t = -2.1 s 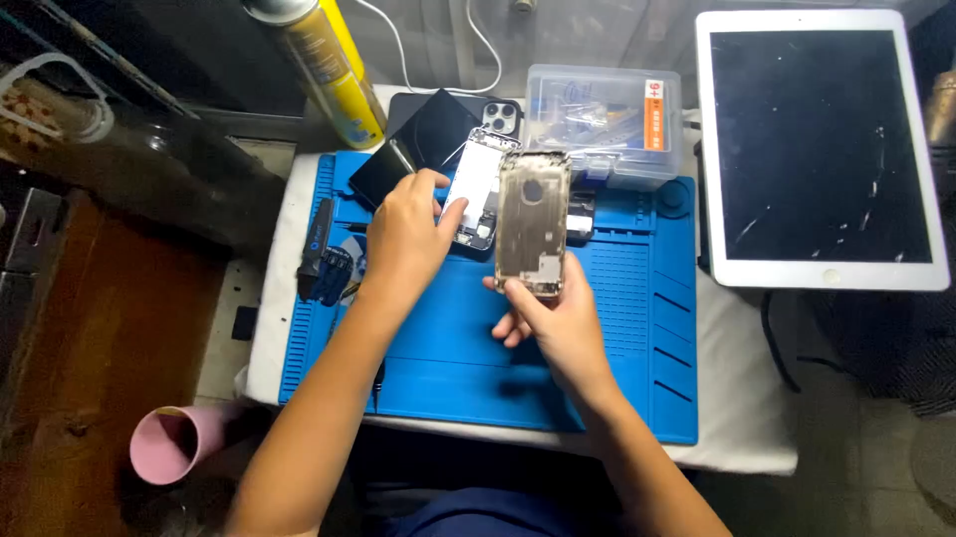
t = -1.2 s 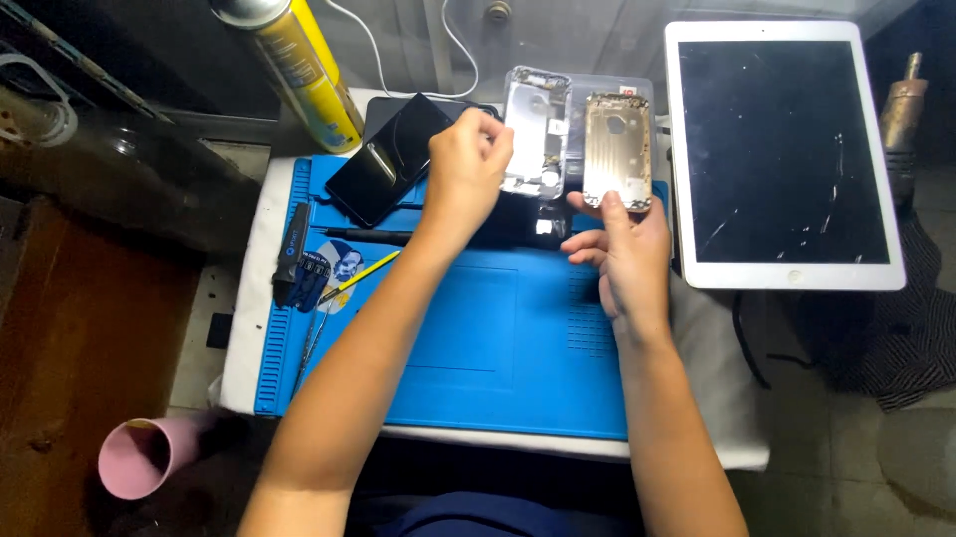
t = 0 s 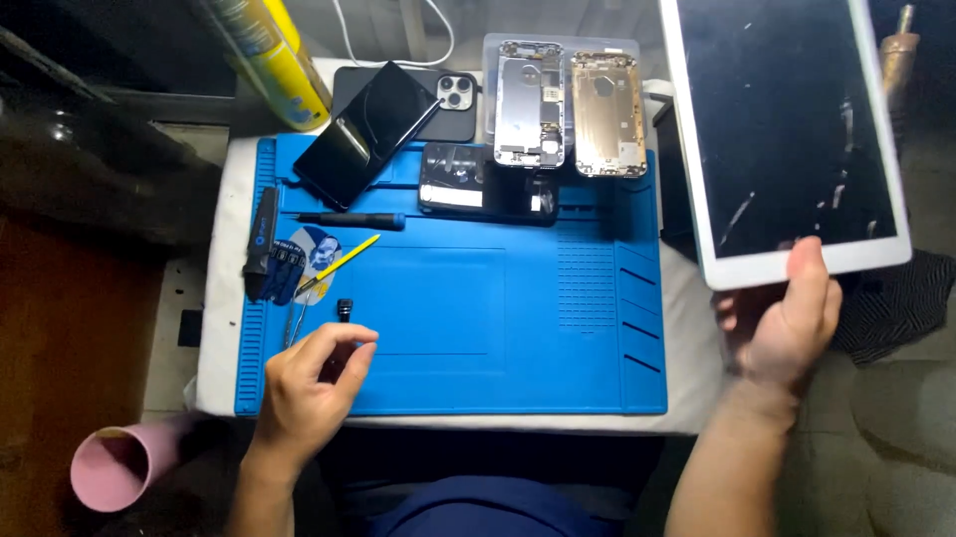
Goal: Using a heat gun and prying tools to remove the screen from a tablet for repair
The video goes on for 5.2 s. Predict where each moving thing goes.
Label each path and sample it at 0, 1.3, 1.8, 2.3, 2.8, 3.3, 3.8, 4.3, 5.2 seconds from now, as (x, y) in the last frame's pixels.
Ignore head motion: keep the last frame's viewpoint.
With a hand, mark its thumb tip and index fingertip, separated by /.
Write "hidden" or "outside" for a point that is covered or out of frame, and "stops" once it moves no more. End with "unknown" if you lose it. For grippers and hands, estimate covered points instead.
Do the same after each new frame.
white tablet: (784, 119) (485, 323) stops
left hand: (369, 349)/(372, 341) (424, 409)/(369, 320) (336, 348)/(324, 325) (327, 336)/(312, 321) (401, 346)/(380, 309) (448, 362)/(432, 310) stops
right hand: (807, 245)/(756, 272) (573, 339)/(592, 289) (736, 297)/(748, 272) (756, 240)/(754, 259) (768, 239)/(743, 270) (746, 238)/(758, 266) (722, 238)/(751, 270) (807, 268)/(808, 296) (905, 277)/(833, 265)

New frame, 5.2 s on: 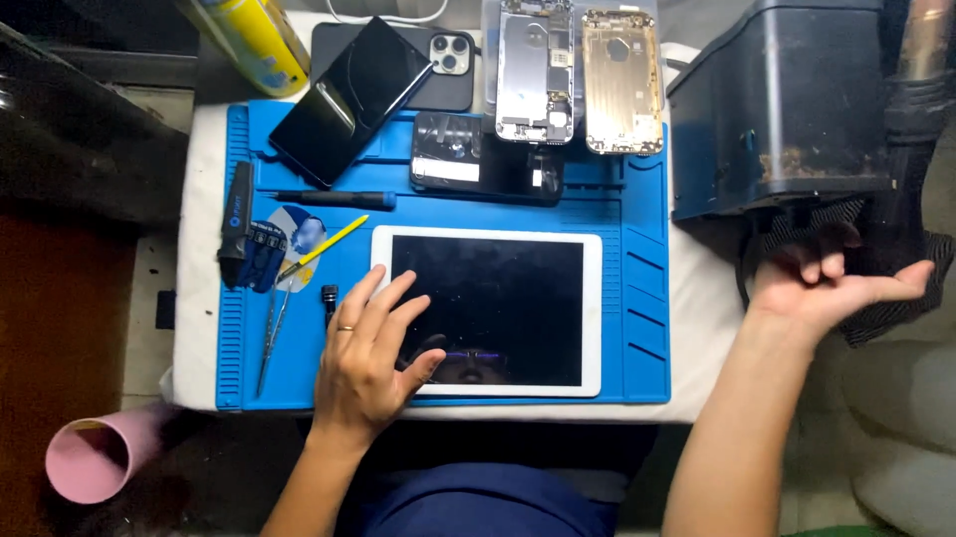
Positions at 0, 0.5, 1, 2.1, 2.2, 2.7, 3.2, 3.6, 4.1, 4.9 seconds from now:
black corded heat gun: (910, 131) (886, 219) (857, 325) (630, 157) (601, 150) (439, 132) (447, 124) (622, 147) (771, 177) (628, 138)
left hand: (443, 353)/(425, 300) (443, 351)/(426, 299) (448, 349)/(431, 302) (445, 354)/(428, 316) (445, 353)/(427, 320) (450, 358)/(422, 320) (432, 365)/(408, 329) (357, 348)/(359, 325) stops

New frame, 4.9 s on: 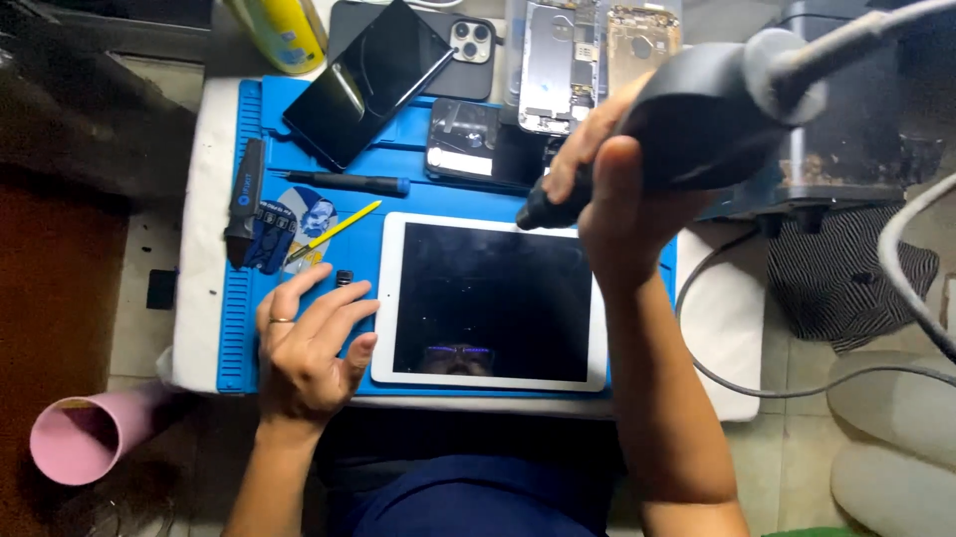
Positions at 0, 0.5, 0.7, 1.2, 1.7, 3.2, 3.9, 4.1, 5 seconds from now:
black corded heat gun: (680, 131) (503, 103) (460, 98) (565, 112) (746, 149) (633, 109) (448, 92) (450, 90) (407, 171)
left hand: (370, 339)/(376, 306) (372, 339)/(374, 306) (373, 338)/(374, 307) (371, 339)/(376, 306) (371, 337)/(375, 307) (366, 340)/(373, 305) (369, 337)/(370, 305) (372, 335)/(369, 306) (294, 354)/(327, 340)
right hand: (612, 143)/(598, 141) (433, 116)/(562, 42) (394, 125)/(516, 44) (486, 129)/(540, 106) (690, 156)/(662, 156) (555, 120)/(551, 131) (383, 116)/(517, 42) (379, 109)/(517, 41) (321, 205)/(343, 178)

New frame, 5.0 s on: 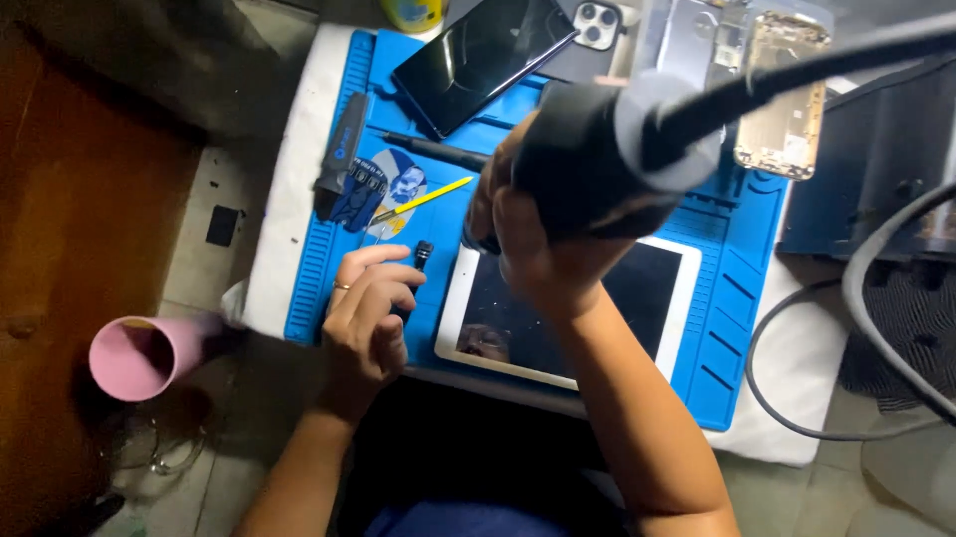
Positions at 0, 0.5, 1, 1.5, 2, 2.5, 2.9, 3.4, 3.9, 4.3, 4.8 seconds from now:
black corded heat gun: (583, 167) (560, 295) (530, 388) (567, 208) (539, 372) (582, 427) (759, 460) (913, 497) (945, 508) (802, 456) (616, 390)
left hand: (393, 327)/(410, 315) (377, 334)/(400, 321) (374, 326)/(400, 316) (378, 339)/(400, 323) (374, 336)/(397, 321) (372, 334)/(396, 319) (395, 326)/(409, 315) (407, 321)/(412, 309) (403, 320)/(406, 308) (401, 325)/(408, 311) (389, 326)/(405, 313)
right hand: (489, 189)/(503, 163) (458, 324)/(503, 265) (536, 321)/(483, 378) (562, 261)/(499, 306) (468, 342)/(457, 350) (545, 408)/(509, 402) (671, 464)/(654, 405) (902, 534)/(801, 450) outside/(848, 461) (736, 478)/(735, 412) (568, 372)/(560, 371)

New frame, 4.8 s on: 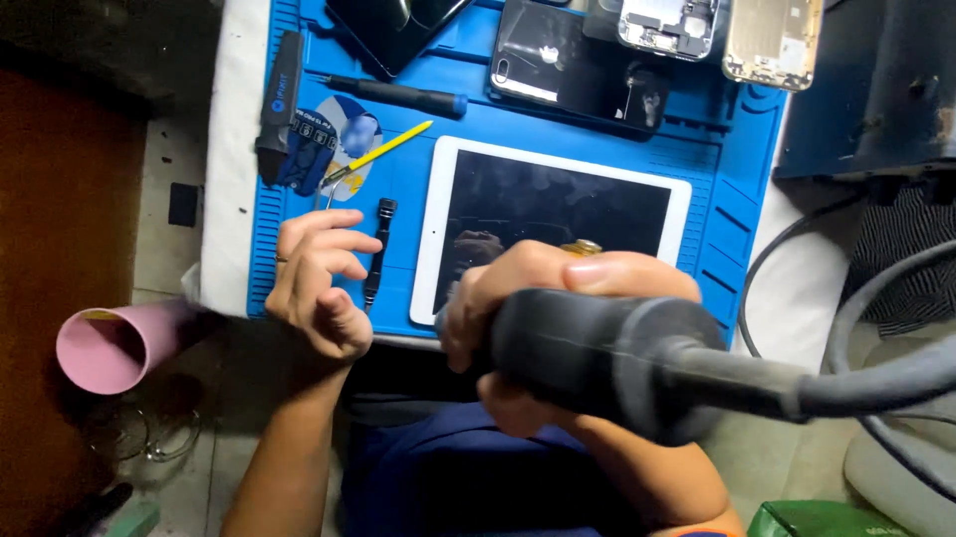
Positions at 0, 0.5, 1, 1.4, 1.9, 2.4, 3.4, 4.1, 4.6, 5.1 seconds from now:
black corded heat gun: (571, 351) (659, 368) outside outside outside outside outside outside outside outside
left hand: (329, 298)/(359, 282) (336, 297)/(362, 282) (348, 294)/(364, 279) stops
right hand: (513, 335)/(508, 333) (576, 396)/(589, 342) outside/(850, 389) outside outside outside outside outside outside/(934, 324) outside

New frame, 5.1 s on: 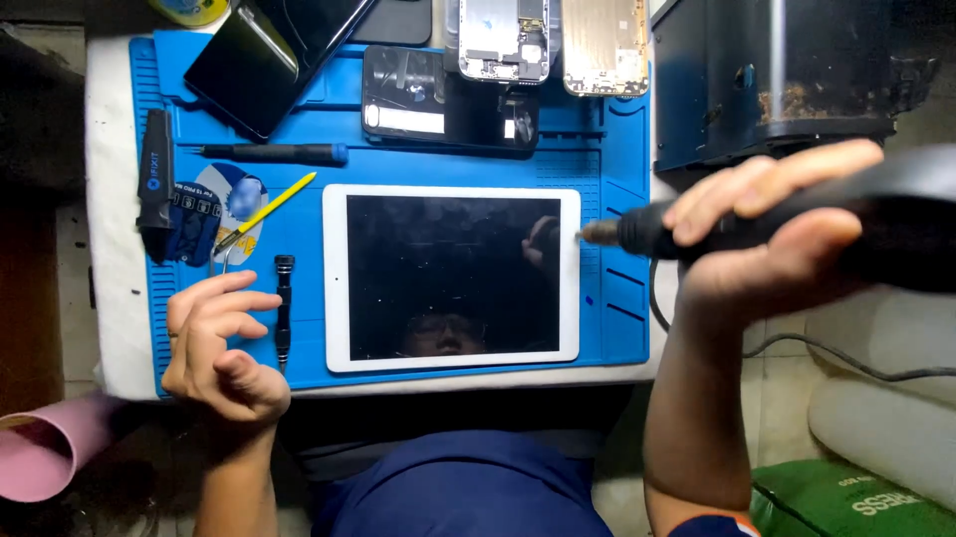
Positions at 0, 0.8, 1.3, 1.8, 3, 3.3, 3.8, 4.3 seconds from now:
black corded heat gun: (829, 213) (823, 128) (807, 145) (804, 135) (805, 199) (799, 270) (792, 322) (825, 172)
left hand: (221, 359)/(260, 338) (222, 360)/(260, 339) (361, 350)/(318, 267) (393, 371)/(336, 249) stops
right hand: (837, 224)/(770, 197) (807, 113)/(742, 114) (762, 101)/(817, 50) (772, 109)/(791, 56) (762, 190)/(785, 127) (761, 273)/(790, 204) (754, 333)/(754, 282) (795, 154)/(818, 92)

